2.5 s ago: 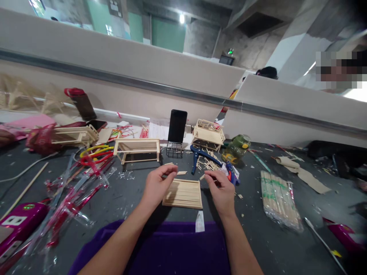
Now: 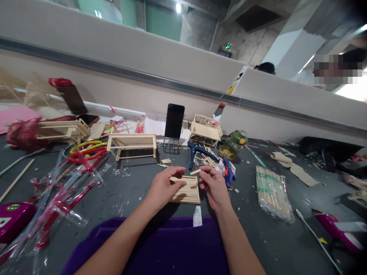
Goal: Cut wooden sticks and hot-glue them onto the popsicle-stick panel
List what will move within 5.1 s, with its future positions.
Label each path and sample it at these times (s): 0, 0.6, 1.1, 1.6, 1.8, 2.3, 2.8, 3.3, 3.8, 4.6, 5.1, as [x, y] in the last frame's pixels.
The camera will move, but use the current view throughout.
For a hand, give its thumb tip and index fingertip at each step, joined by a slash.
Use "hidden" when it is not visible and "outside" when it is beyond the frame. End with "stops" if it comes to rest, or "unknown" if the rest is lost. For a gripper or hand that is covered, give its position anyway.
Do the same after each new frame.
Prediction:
short wooden stick piece: [195, 173] [188, 177] [187, 180] [190, 180] [189, 180] [198, 176] stops
left hand: [184, 181]/[186, 171] [185, 176]/[187, 175] [184, 176]/[185, 175] [185, 181]/[192, 180] [186, 181]/[193, 180] [182, 178]/[188, 175] [182, 178]/[187, 176] [181, 176]/[187, 175] [167, 164]/[169, 161] [162, 162]/[161, 159] [166, 177]/[170, 173]
right hand: [201, 172]/[201, 169] [192, 175]/[190, 175] [187, 183]/[185, 176] [187, 183]/[186, 171] [187, 183]/[186, 172] [203, 173]/[200, 170] [201, 174]/[198, 171] [201, 174]/[198, 171] [202, 172]/[198, 170] stops

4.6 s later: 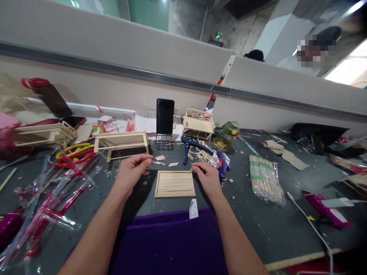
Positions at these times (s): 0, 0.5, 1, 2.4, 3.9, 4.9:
short wooden stick piece: [192, 169] [191, 169] [178, 168] [183, 166] stops
left hand: [153, 160]/[153, 157] [160, 174]/[164, 170] [148, 171]/[153, 169] [148, 165]/[151, 166] [154, 167]/[157, 167] [155, 166]/[155, 166]
right hand: [195, 167]/[191, 166] [196, 165]/[193, 165] [181, 162]/[181, 165] [187, 160]/[187, 165] [185, 165]/[185, 168] [184, 164]/[185, 167]

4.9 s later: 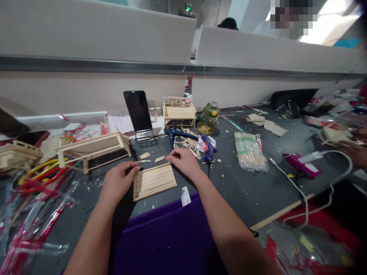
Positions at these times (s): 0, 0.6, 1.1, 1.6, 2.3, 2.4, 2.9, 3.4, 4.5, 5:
short wooden stick piece: [170, 161] [171, 160] [170, 161] [170, 161] [170, 162] [170, 162] [165, 173] stops
left hand: [138, 167]/[139, 166] [139, 167]/[139, 167] [138, 168]/[139, 167] [139, 168]/[140, 167] [138, 168]/[141, 167] [138, 168]/[140, 167] [138, 169]/[142, 168] [132, 164]/[138, 161] [120, 162]/[122, 154] [128, 161]/[132, 157]
right hand: [168, 158]/[170, 160] [168, 158]/[170, 160] [168, 158]/[170, 160] [168, 157]/[170, 159] [168, 158]/[169, 160] [168, 158]/[169, 160] [168, 169]/[166, 172] [173, 155]/[175, 162] [157, 159]/[158, 162] [156, 160]/[154, 159]

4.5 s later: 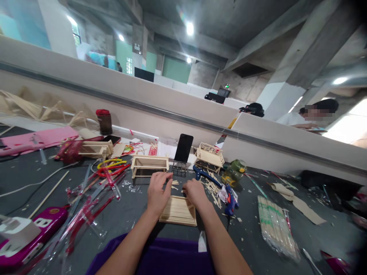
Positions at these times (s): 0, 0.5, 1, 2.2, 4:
blue hot glue gun with red trigger: [231, 199] [231, 199] [231, 199] hidden [212, 194]
pair of short wooden sticks: hidden hidden [184, 185] [181, 184] [192, 197]
left hand: [171, 180]/[174, 174] [174, 181]/[176, 179] [187, 188]/[187, 184] [186, 188]/[185, 188] [198, 201]/[197, 203]

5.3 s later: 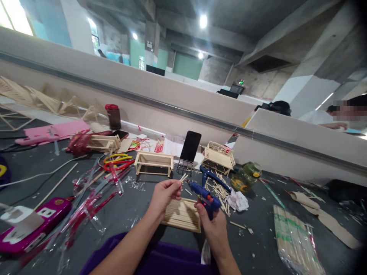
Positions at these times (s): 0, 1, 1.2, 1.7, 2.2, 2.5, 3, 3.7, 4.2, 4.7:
blue hot glue gun with red trigger: [206, 197] [207, 197] [209, 197] [212, 196] [222, 198] [223, 198] [223, 198] [237, 199] [242, 206] [242, 211]
pair of short wooden sticks: [183, 179] [185, 179] [186, 179] [186, 180] [199, 201] [199, 201] [199, 201] [180, 177] stops
left hand: [183, 182]/[182, 184] [184, 182]/[184, 186] [185, 183]/[184, 186] [186, 184]/[185, 187] [198, 203]/[195, 207] [198, 204]/[195, 208] [197, 203]/[195, 208] [180, 181]/[180, 183] stops
right hand: [198, 206]/[198, 202] [200, 205]/[199, 199] [201, 205]/[200, 200] [202, 204]/[202, 201] [207, 200]/[208, 196] [207, 200]/[208, 198] [208, 200]/[209, 198] [232, 199]/[232, 198] [241, 212]/[243, 214] [192, 189]/[191, 192]

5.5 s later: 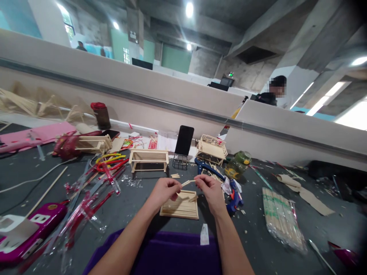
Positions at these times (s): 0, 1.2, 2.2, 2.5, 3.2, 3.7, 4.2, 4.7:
left hand: [184, 186]/[183, 190] [187, 187]/[186, 190] [188, 185]/[186, 189] [187, 183]/[185, 187] [185, 181]/[185, 181] [185, 182]/[187, 182] [186, 183]/[190, 183] [186, 179]/[185, 183]
right hand: [198, 179]/[194, 179] [196, 182]/[191, 179] [196, 181]/[194, 181] [197, 180]/[194, 180] [186, 181]/[187, 186] stops

